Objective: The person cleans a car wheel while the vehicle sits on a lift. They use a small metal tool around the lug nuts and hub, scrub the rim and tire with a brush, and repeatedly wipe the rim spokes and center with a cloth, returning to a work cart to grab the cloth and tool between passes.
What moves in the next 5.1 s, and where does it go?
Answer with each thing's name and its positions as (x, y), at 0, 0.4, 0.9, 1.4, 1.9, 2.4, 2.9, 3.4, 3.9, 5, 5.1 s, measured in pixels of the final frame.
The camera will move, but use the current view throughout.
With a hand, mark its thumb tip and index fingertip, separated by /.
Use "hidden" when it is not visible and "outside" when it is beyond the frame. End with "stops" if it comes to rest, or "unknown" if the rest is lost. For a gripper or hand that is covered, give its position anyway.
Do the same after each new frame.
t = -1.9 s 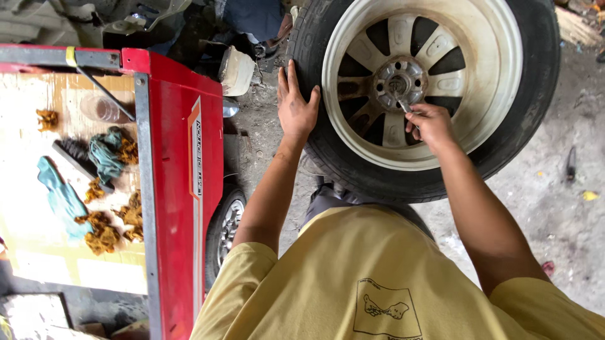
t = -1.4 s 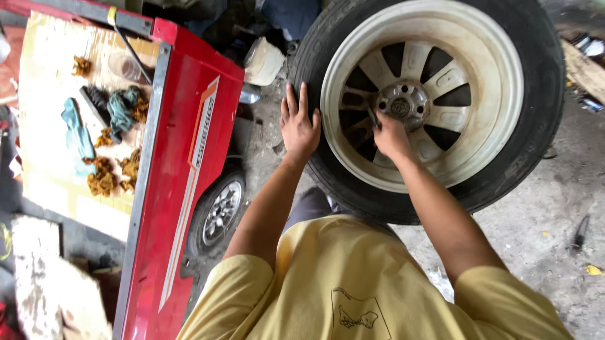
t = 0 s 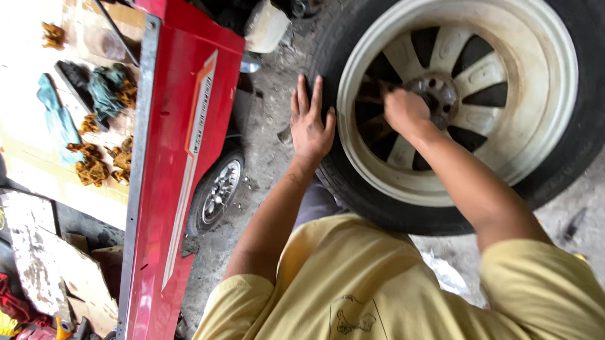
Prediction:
small thin metal tool: (386, 90) (393, 96) (406, 101) (436, 87) (430, 91) (444, 116) stops
dirty crumpled teal cloth: (106, 93) (106, 93) (106, 93) (106, 93) (106, 93) (106, 93) (106, 93) (113, 77) (73, 62) (520, 154) (508, 162)
left hand: (331, 111)/(319, 78) (331, 112)/(318, 79) (330, 107)/(317, 74) (329, 95)/(316, 60) (301, 115)/(289, 88) (222, 139)/(202, 120) (150, 150)/(133, 139) (131, 138)/(117, 127) (114, 128)/(98, 115) (303, 107)/(296, 73) (319, 112)/(315, 78)
right hand: (397, 105)/(392, 97) (399, 115)/(394, 106) (410, 109)/(404, 97) (434, 96)/(436, 73) (425, 96)/(436, 75) (339, 100)/(337, 75) (189, 92)/(178, 74) (153, 84)/(152, 67) (118, 1)/(115, 5) (592, 93)/outside (554, 113)/(584, 89)

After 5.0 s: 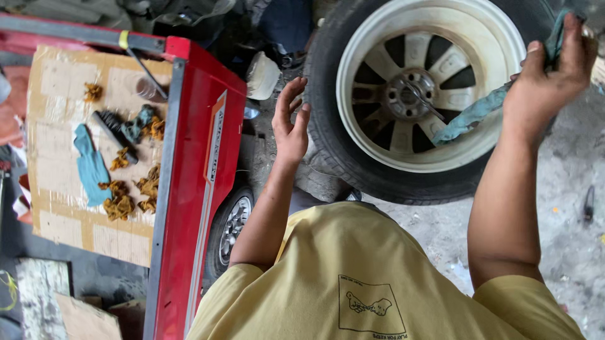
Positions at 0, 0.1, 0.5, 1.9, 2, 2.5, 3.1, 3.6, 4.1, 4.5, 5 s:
dirty crumpled teal cloth: (492, 102) (488, 121) (502, 105) (492, 119) (487, 120) (469, 130) (440, 127) (435, 126) (431, 137) (422, 136) (409, 133)
left hand: (305, 106)/(296, 80) (319, 110)/(311, 82) (341, 102)/(337, 76) (427, 111)/(436, 99) (432, 113)/(440, 102) (451, 130)/(451, 126) (428, 111)/(430, 110) (420, 107)/(422, 106) (414, 121)/(412, 129) (414, 111)/(413, 118) (394, 104)/(399, 110)
right hand: (529, 50)/(551, 25) (511, 79)/(526, 55) (522, 83)/(543, 65) (508, 110)/(515, 104) (506, 114)/(514, 108) (472, 128)/(478, 123) (460, 126)/(463, 115) (441, 135)/(436, 137) (452, 122)/(441, 132) (430, 145)/(426, 131) (420, 141)/(415, 136)

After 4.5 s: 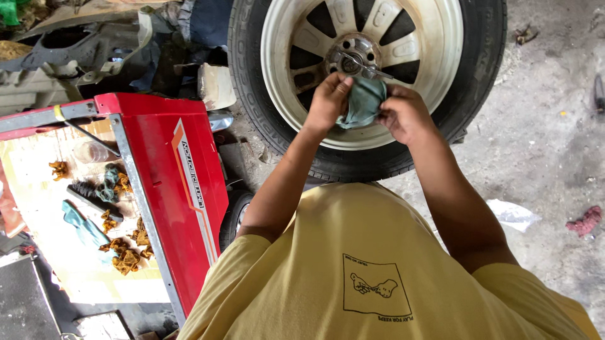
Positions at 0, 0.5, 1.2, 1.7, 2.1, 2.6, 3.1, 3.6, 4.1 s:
dirty crumpled teal cloth: (362, 101) (351, 101) (357, 108) (370, 102) (371, 109) (370, 107) (389, 95) (324, 72) (324, 83)
left hand: (352, 75)/(354, 82) (331, 74)/(339, 77) (340, 85)/(344, 90) (352, 109)/(355, 70) (347, 112)/(353, 102) (353, 95)/(355, 96) (269, 91)/(243, 68) (275, 101)/(247, 75) (278, 106)/(251, 79)
right hand: (382, 102)/(374, 89) (373, 100)/(367, 98) (380, 106)/(383, 76) (386, 102)/(384, 74) (382, 107)/(383, 85) (394, 85)/(383, 89) (384, 77)/(393, 65) (318, 87)/(318, 74) (329, 112)/(320, 92)

